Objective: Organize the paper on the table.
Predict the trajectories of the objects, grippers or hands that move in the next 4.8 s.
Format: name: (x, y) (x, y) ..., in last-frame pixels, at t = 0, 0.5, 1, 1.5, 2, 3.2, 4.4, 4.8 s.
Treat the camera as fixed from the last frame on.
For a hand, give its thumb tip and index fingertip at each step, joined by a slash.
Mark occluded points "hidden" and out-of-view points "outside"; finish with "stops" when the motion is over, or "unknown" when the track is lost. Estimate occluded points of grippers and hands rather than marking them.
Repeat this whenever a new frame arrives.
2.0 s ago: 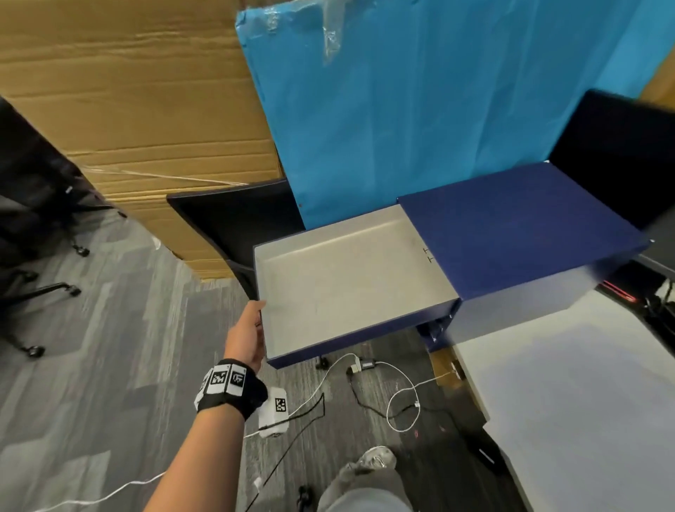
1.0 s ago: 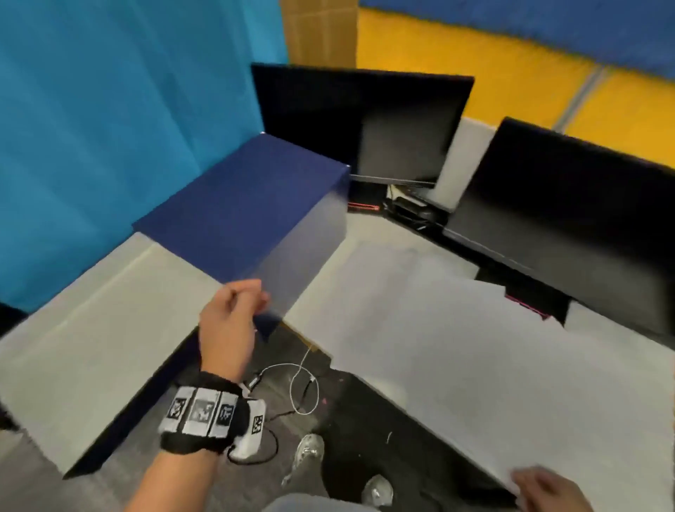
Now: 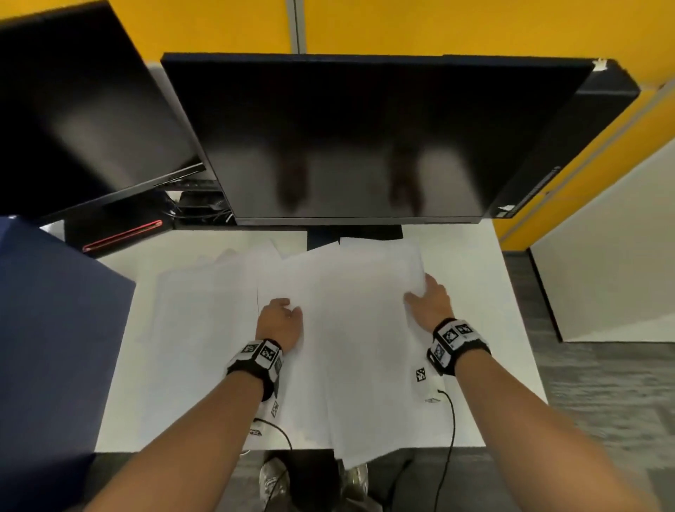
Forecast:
stack of white paper sheets: (343, 343) (345, 344) (349, 364) (346, 346) (307, 346) (316, 359) (309, 362) (306, 362)
left hand: (297, 307)/(287, 303) (310, 335)/(291, 322) (317, 357)/(302, 341) (323, 308)/(309, 292) (200, 332)/(156, 344) (281, 344)/(272, 342) (229, 326)/(222, 327) (214, 312)/(170, 332)
right hand: (409, 293)/(422, 281) (422, 338)/(442, 329) (415, 346)/(436, 349) (392, 278)/(414, 278) (394, 310)/(413, 306) (365, 343)/(371, 344) (370, 316)/(394, 310) (380, 319)/(403, 310)

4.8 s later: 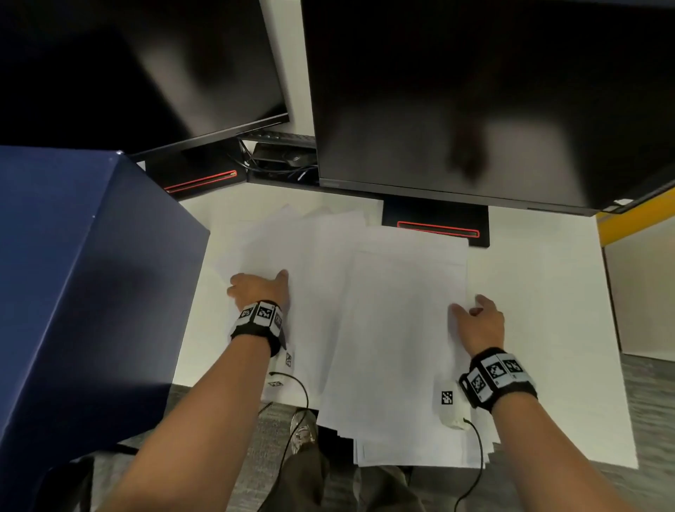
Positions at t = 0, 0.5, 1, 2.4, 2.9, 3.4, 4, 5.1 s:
stack of white paper sheets: (374, 336) (375, 334) (370, 340) (365, 351) (359, 349) (358, 353) (350, 352) (291, 311)
left hand: (285, 271)/(241, 284) (307, 271)/(284, 267) (314, 311)/(303, 307) (286, 288)/(284, 298) (300, 291)/(300, 298) (302, 319)/(295, 316) (250, 304)/(204, 303) (222, 309)/(216, 308)
right hand: (454, 305)/(478, 299) (442, 293)/(463, 295) (414, 326)/(432, 321) (408, 303)/(433, 294) (400, 295)/(414, 283) (400, 324)/(422, 322) (420, 317)/(451, 313) (369, 283)/(354, 278)

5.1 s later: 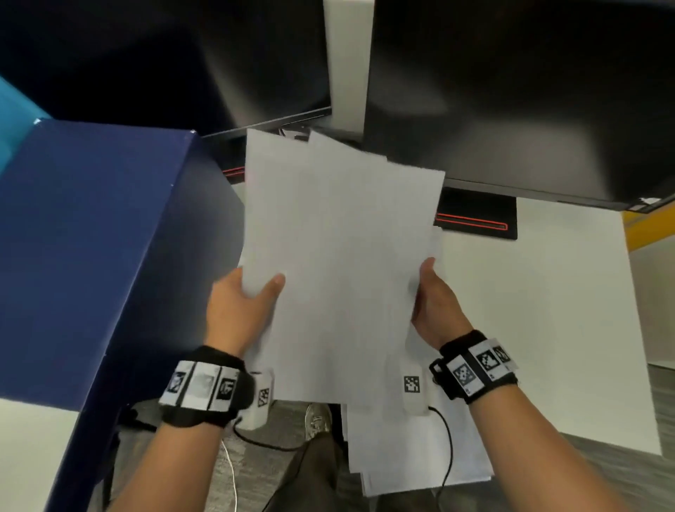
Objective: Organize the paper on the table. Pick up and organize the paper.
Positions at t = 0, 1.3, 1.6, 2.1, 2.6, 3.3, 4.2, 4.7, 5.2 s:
stack of white paper sheets: (340, 280) (391, 339) (389, 341) (382, 332) (378, 273) (411, 218) (414, 212) (438, 152) (421, 190)
left hand: (280, 273)/(271, 273) (334, 340)/(313, 337) (333, 326)/(306, 329) (357, 297)/(328, 299) (343, 293)/(334, 277) (368, 252)/(351, 226) (367, 224)/(355, 201) (374, 228)/(361, 208) (369, 226)/(357, 210)
right hand: (414, 256)/(395, 255) (462, 349)/(461, 354) (449, 338)/(463, 343) (405, 300)/(430, 297) (416, 291)/(421, 273) (455, 250)/(475, 221) (472, 222)/(490, 205) (461, 246)/(482, 226) (469, 231)/(483, 216)

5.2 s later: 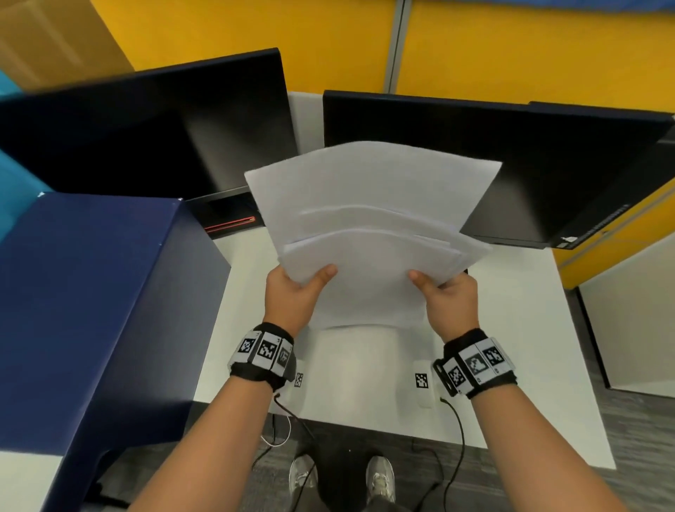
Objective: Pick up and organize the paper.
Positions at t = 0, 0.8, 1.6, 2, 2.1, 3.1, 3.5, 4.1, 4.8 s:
stack of white paper sheets: (369, 241) (374, 269) (368, 256) (367, 263) (360, 260) (394, 251) (385, 272) (383, 276) (392, 280)
left hand: (329, 271)/(319, 259) (410, 213)/(388, 189) (356, 119)/(360, 126) unknown
right hand: (411, 272)/(419, 259) (401, 284)/(402, 266) (404, 266)/(408, 250) (404, 266)/(408, 253) (409, 268)/(412, 262) (432, 260)/(438, 243) (420, 281)/(427, 263) (422, 279)/(425, 266) (452, 239)/(446, 237)

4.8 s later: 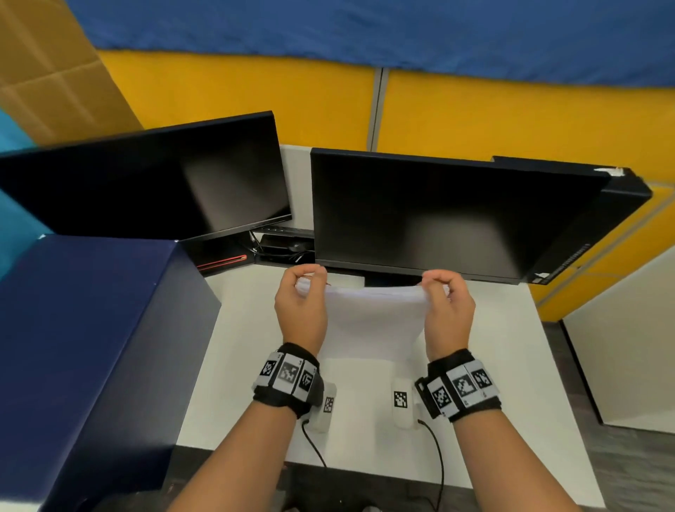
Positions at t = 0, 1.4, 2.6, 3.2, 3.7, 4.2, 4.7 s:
stack of white paper sheets: (373, 317) (374, 311) (373, 315) (360, 302) (361, 304) (377, 320) (376, 337)
left hand: (321, 267)/(319, 266) (345, 310)/(334, 297) (325, 266)/(326, 271) (336, 267)/(324, 274) (287, 302)/(284, 294) (323, 323)/(316, 315) (307, 307)/(308, 312)
right hand: (427, 278)/(422, 276) (402, 320)/(411, 311) (406, 306)/(419, 287) (393, 289)/(405, 287) (429, 321)/(435, 305) (432, 334)/(439, 337) (453, 322)/(451, 341)

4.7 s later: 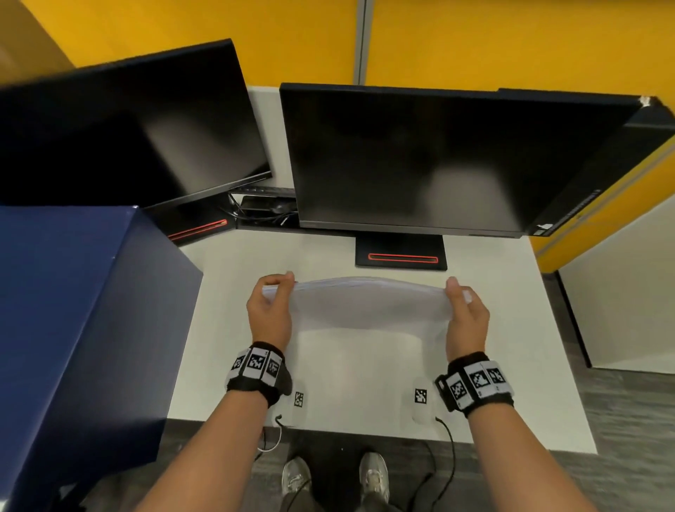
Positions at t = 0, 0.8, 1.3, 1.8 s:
stack of white paper sheets: (367, 303) (344, 306) (365, 287) (375, 267)
left hand: (290, 273)/(291, 279) (374, 261)/(364, 258) (332, 291)/(320, 272) (317, 297)/(320, 304)
right hand: (451, 283)/(449, 303) (373, 289)/(379, 290) (400, 294)/(403, 290) (401, 302)/(399, 295)

